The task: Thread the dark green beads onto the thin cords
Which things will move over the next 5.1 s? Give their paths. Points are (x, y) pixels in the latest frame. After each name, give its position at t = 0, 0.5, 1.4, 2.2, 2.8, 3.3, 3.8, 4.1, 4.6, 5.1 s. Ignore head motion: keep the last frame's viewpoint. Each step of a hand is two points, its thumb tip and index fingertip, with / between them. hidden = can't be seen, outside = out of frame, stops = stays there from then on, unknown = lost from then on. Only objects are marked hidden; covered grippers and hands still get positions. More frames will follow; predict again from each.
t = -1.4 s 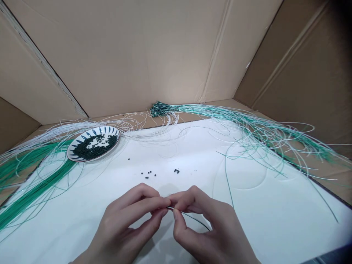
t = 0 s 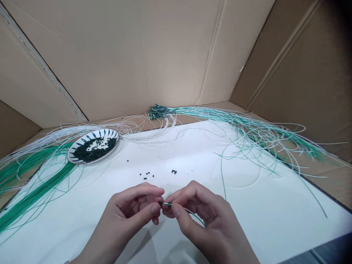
pair of thin green and white cords: (191, 213) (191, 214) (192, 214) (189, 218) (190, 219) (193, 216) (193, 218) (192, 220) (192, 221) (191, 215)
small cluster of dark green beads: (169, 205) (169, 208) (168, 205) (168, 208) (169, 208) (169, 208) (169, 210) (170, 212) (170, 213) (165, 205)
left hand: (164, 200)/(162, 191) (162, 208)/(160, 209) (165, 202)/(162, 205) (164, 204)/(169, 209) (168, 206)/(169, 210) (170, 207)/(168, 210) (172, 207)/(169, 212) (171, 211)/(171, 215) (170, 212)/(172, 215) (169, 205)/(168, 201)
right hand: (168, 209)/(173, 213) (170, 210)/(175, 214) (171, 211)/(173, 215) (174, 212)/(173, 218) (174, 215)/(173, 217) (172, 210)/(178, 216) (172, 215)/(177, 218) (176, 218)/(179, 219) (176, 219)/(178, 219) (169, 209)/(169, 217)

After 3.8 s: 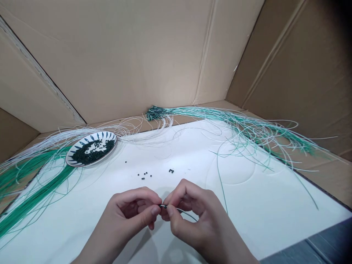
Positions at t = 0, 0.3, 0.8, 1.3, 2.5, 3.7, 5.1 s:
pair of thin green and white cords: (186, 213) (185, 215) (185, 216) (184, 211) (187, 211) (182, 207) (183, 210)
small cluster of dark green beads: (163, 207) (164, 209) (164, 210) (160, 202) (161, 200) hidden (190, 215)
left hand: (166, 204)/(163, 209) (165, 207)/(165, 211) (164, 209)/(166, 211) (164, 202)/(163, 199) (166, 201)/(165, 206) (168, 203)/(164, 204) (159, 199)/(155, 191)
right hand: (167, 212)/(171, 214) (170, 214)/(173, 215) (170, 215)/(171, 215) (164, 206)/(164, 213) (161, 195)/(167, 213) (161, 211)/(168, 211) (169, 208)/(166, 213)

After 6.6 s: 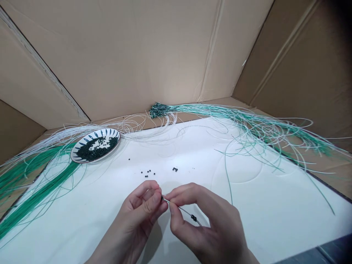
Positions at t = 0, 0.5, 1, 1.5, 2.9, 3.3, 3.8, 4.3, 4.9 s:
pair of thin green and white cords: (186, 212) (186, 209) (186, 209) (186, 210) (189, 205) (189, 212) stops
small cluster of dark green beads: (194, 218) (193, 214) (193, 215) (193, 215) (195, 210) (196, 218) stops
left hand: (168, 189)/(159, 187) (169, 190)/(162, 185) (169, 192)/(162, 186) (172, 193)/(162, 187) (165, 186)/(156, 172) (165, 190)/(154, 171) stops
right hand: (175, 202)/(171, 210) (173, 201)/(168, 209) (173, 202)/(167, 208) (173, 203)/(168, 209) (175, 199)/(171, 207) (176, 205)/(174, 215) (176, 204)/(173, 214) (176, 205)/(173, 218) (178, 204)/(177, 216)

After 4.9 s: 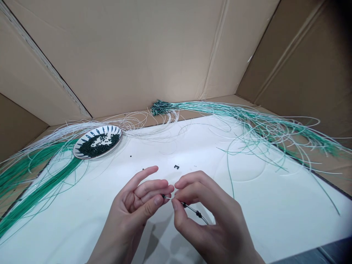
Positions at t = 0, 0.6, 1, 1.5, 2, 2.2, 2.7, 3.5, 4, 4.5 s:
pair of thin green and white cords: (191, 209) (190, 212) (190, 212) (190, 214) (192, 206) (190, 209) (190, 214) (175, 202) (187, 203) (186, 202)
dark green bead: (163, 196) (164, 196) (164, 198) (165, 201) (167, 198) (167, 198) (169, 199) (171, 201) hidden hidden
left hand: (167, 189)/(156, 167) (169, 190)/(158, 170) (174, 192)/(159, 171) (171, 200)/(157, 180) (166, 192)/(171, 204) (164, 195)/(165, 214) (165, 195)/(162, 215) (163, 192)/(166, 207) (163, 194)/(166, 206) (161, 188)/(160, 202)
right hand: (180, 201)/(179, 213) (178, 204)/(177, 216) (179, 203)/(178, 218) (177, 208)/(177, 218) (172, 199)/(174, 211) (166, 207)/(164, 205) (168, 210)/(165, 222) (169, 203)/(173, 207) (169, 198)/(161, 201) (176, 200)/(170, 204)

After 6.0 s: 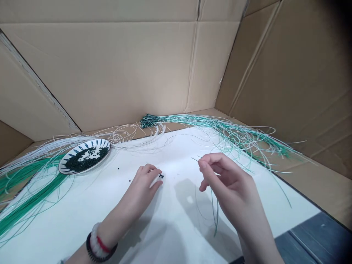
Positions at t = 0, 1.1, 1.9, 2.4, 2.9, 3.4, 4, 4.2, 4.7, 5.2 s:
pair of thin green and white cords: (212, 198) (200, 212) (176, 192) (178, 189) (176, 191) (168, 192) (180, 200) (180, 202) (171, 197) (171, 197)
few dark green beads: (161, 176) hidden (155, 183) (157, 185) (158, 186) (159, 188) (162, 191) (162, 192) (164, 194) (164, 195)
left hand: (160, 180)/(165, 176) (156, 178)/(159, 186) (157, 182)/(159, 189) (159, 185)/(160, 192) (160, 186)/(162, 192) (163, 189)/(163, 193) (163, 192)/(167, 197) (162, 193)/(166, 199) (165, 193)/(170, 201) (165, 193)/(169, 205)
right hand: (199, 161)/(198, 169) (175, 178)/(175, 188) (165, 191)/(164, 197) (165, 191)/(168, 199) (168, 195)/(170, 199) (169, 196)/(171, 201) (173, 201)/(175, 202) (173, 202)/(175, 202) stops

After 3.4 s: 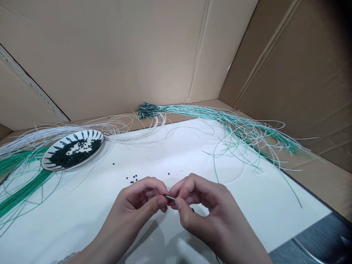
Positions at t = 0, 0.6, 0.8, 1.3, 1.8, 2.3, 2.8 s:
pair of thin green and white cords: (175, 199) (189, 208) (190, 210) (178, 204) (178, 204) (189, 210) (186, 201)
few dark green beads: (166, 197) (168, 199) (169, 200) (171, 203) (171, 204) (170, 207) (168, 195)
left hand: (169, 195)/(168, 199) (168, 197)/(173, 204) (165, 197)/(172, 205) (170, 198)/(176, 208) (171, 199)/(175, 214) (170, 201)/(174, 216) (172, 195)/(171, 207)
right hand: (176, 204)/(180, 210) (179, 208)/(184, 212) (180, 209)/(183, 211) (179, 210)/(183, 212) (182, 212)/(185, 213) (180, 215)/(183, 217) (171, 197)/(170, 209)

